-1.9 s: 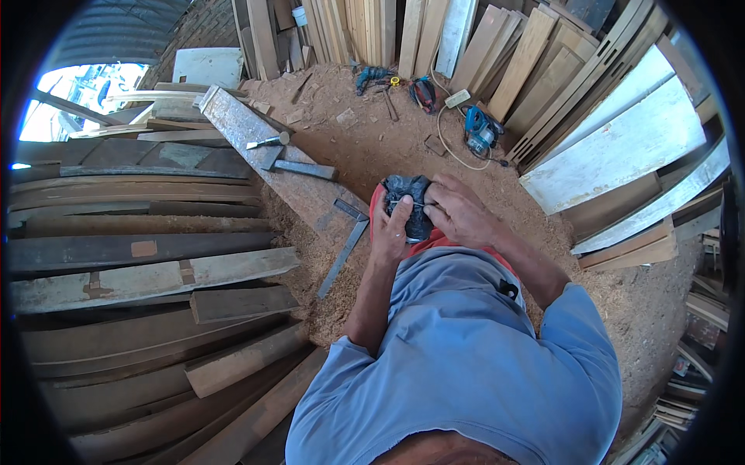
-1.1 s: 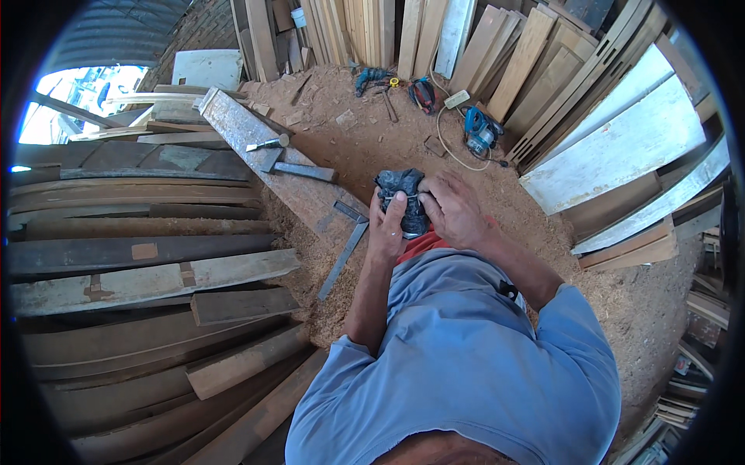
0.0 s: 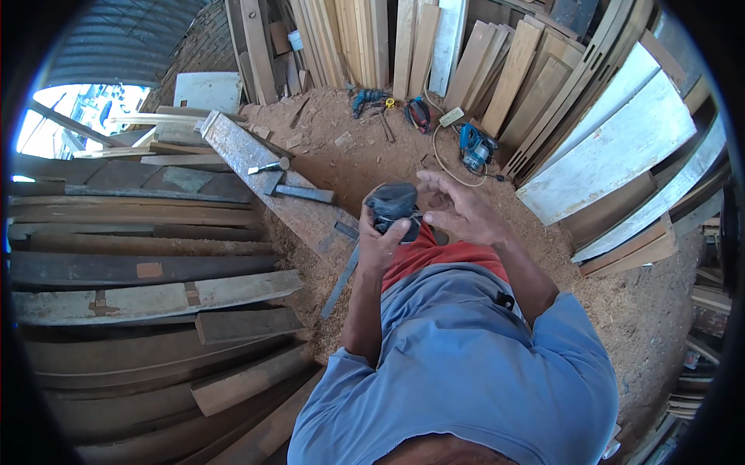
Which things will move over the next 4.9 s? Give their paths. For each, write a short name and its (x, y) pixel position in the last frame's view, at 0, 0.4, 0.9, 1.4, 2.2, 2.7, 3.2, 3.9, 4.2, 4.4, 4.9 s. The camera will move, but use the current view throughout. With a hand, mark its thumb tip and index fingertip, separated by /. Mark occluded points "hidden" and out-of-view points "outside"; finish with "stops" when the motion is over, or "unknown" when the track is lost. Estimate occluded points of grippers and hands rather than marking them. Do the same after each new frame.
black plastic-wrapped container: (393, 209) (411, 228) (335, 249) (320, 253) (334, 205) (364, 140) (307, 232) (270, 220) (283, 233) (261, 221) (234, 151)
metal try square: (348, 267) (348, 267) (348, 267) (348, 267) (348, 267) (348, 267) (348, 267) (337, 255) (311, 267) (290, 243) (236, 148)
left hand: (409, 221)/(390, 191) (424, 243)/(403, 216) (351, 255)/(332, 240) (336, 256)/(317, 243) (347, 206)/(333, 198) (388, 140)/(364, 132) (321, 220)/(301, 226) (283, 206)/(266, 219) (292, 217)/(279, 231) (269, 205)/(257, 220) (243, 138)/(234, 150)
right hand: (428, 216)/(424, 178) (419, 244)/(412, 203) (377, 230)/(371, 213) (389, 243)/(390, 231) (458, 205)/(459, 202) (510, 200)/(514, 202) (388, 159)/(390, 158) (357, 244)/(355, 248) (365, 246)/(363, 247) (343, 243)/(339, 247) (275, 164)/(270, 160)

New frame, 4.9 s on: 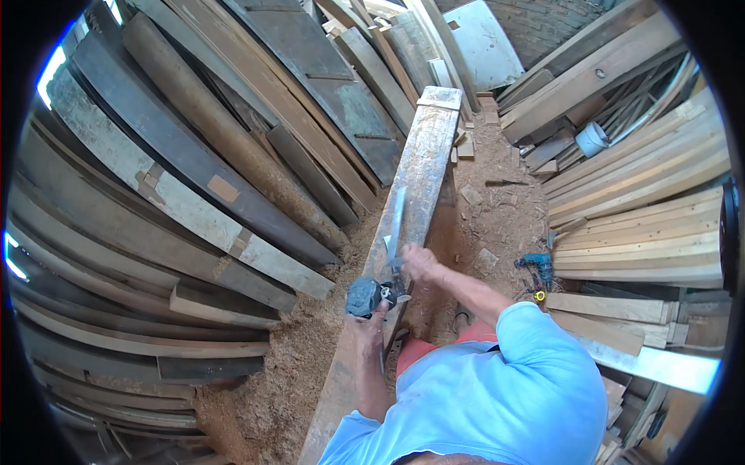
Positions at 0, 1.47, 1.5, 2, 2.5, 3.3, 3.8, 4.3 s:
black plastic-wrapped container: (367, 298) (543, 227) (550, 227) (597, 223) (611, 302) (587, 379) (626, 411) (656, 414)
left hand: (387, 301)/(371, 288) (534, 250)/(535, 214) (540, 251)/(542, 213) (580, 240)/(586, 225) (613, 208)/(622, 201) (655, 251)/(665, 246) unknown
right hand: (405, 269)/(409, 256) (535, 238)/(550, 213) (544, 237)/(560, 214) (594, 230)/(612, 218) (596, 301)/(609, 319) (577, 374)/(577, 403) (617, 406)/(620, 424) (648, 410)/(655, 417)

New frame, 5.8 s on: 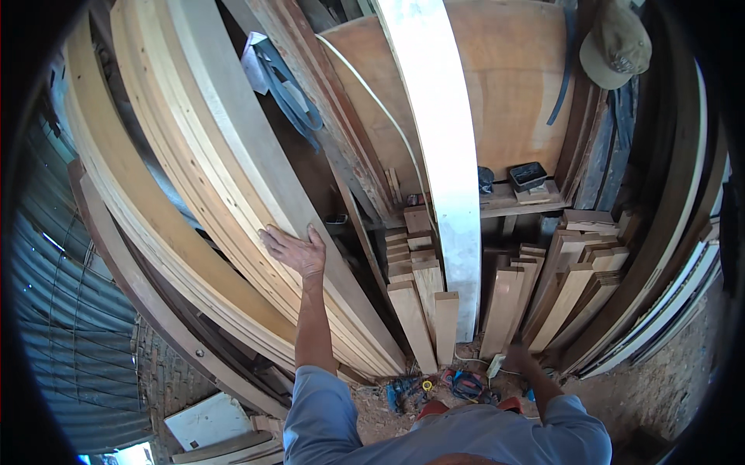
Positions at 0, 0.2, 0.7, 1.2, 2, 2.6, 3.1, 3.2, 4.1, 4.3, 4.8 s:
left hand: (310, 226)/(266, 228) (313, 226)/(269, 228) (377, 319)/(374, 323) (433, 422)/(443, 417) (427, 435)/(433, 407) (433, 446)/(440, 426) (430, 402)/(430, 398) (424, 390)/(424, 390) (383, 288)/(367, 264) (328, 165)/(301, 159) (282, 91)/(267, 97)
right hand: (503, 363)/(508, 354) (501, 404)/(503, 400) (520, 400)/(521, 402) (434, 417)/(438, 418) (433, 415)/(430, 420) (449, 420)/(451, 418) (474, 377)/(480, 379) (481, 361)/(485, 362) (421, 117)/(419, 88) (416, 123)/(411, 97) (421, 121)/(417, 95)

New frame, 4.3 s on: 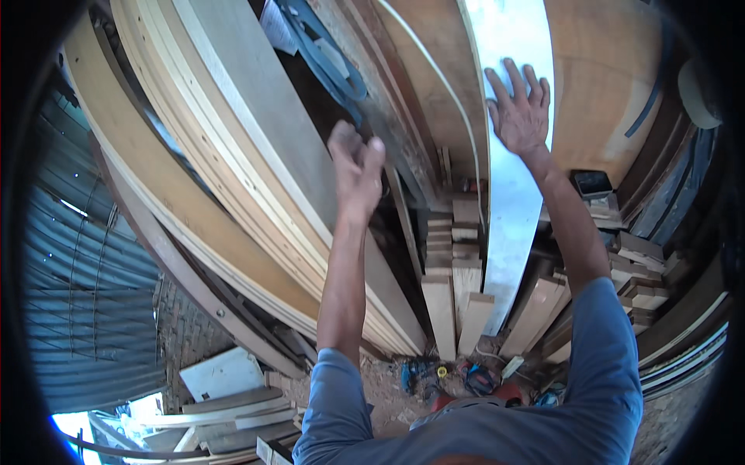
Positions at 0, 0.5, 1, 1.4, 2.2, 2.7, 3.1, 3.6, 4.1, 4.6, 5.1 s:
long dark rubber strip: (328, 60) (337, 51) outside (235, 81) (262, 420) (242, 396) (291, 384) (264, 412) (292, 463) (271, 402) (321, 413)
left hand: (377, 141)/(344, 127) (325, 43)/(307, 48) outside (179, 37)/(199, 23) (163, 346)/(182, 328) (117, 365)/(119, 375) (153, 367)/(161, 372) (140, 393)/(143, 385) (156, 443)/(160, 440) (150, 382)/(153, 380) (203, 354)/(181, 349)
right hand: (490, 102)/(488, 70) (497, 101)/(496, 70) (497, 102)/(497, 70) (495, 100)/(494, 69) (292, 397)/(275, 351) (421, 354)/(428, 358) (505, 310)/(501, 318) (634, 240)/(631, 238) (642, 233)/(644, 228) (530, 282)/(535, 275) (490, 325)/(480, 305)

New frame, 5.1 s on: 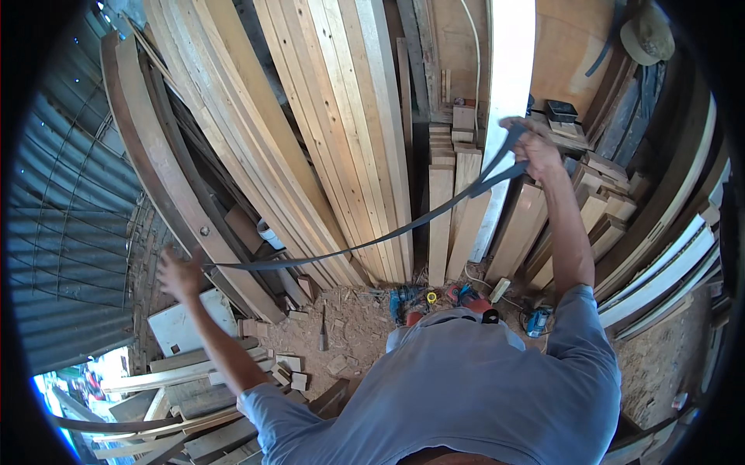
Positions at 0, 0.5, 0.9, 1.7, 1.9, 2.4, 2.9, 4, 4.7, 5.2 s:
long dark rubber strip: (372, 243) (427, 175) (362, 189) (336, 186) (342, 186) (345, 197) (353, 186) (360, 185) (356, 185) (353, 189)
left hand: (192, 251)/(165, 246) (366, 245)/(369, 247) (272, 206)/(274, 202) (217, 184)/(225, 187) (218, 197)/(226, 205) (205, 206)/(213, 212) (198, 189)/(203, 192) stops
right hand: (512, 135)/(501, 124) (489, 96)/(482, 84) (514, 175)/(515, 171) (497, 192)/(499, 206) (506, 180)/(502, 194) (507, 190)/(501, 190) (525, 193)/(522, 196) (532, 190)/(534, 205) stops

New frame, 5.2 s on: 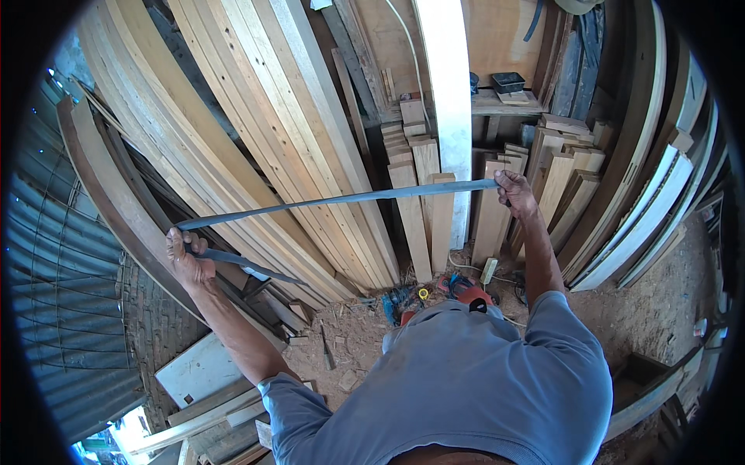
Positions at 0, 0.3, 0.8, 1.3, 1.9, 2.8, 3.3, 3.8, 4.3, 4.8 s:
long dark rubber strip: (314, 202) (314, 205) (320, 205) (314, 205) (289, 239) (264, 225) (210, 245) (197, 266) (201, 264) (213, 260)
left hand: (172, 229)/(177, 232) (172, 231)/(176, 233) (171, 232)/(176, 234) (165, 234)/(171, 238) (130, 253)/(140, 267) (161, 250)/(144, 235) (92, 226)/(90, 205) (50, 239)/(51, 213) (56, 239)/(58, 211) (65, 221)/(68, 196)
right hand: (496, 169)/(500, 183) (495, 173)/(499, 185) (498, 177)/(496, 184) (498, 180)/(494, 180) (540, 174)/(536, 175) (485, 196)/(488, 206) (415, 276)/(415, 278) (392, 288)/(387, 286) (399, 284)/(393, 281) (404, 274)/(401, 273)

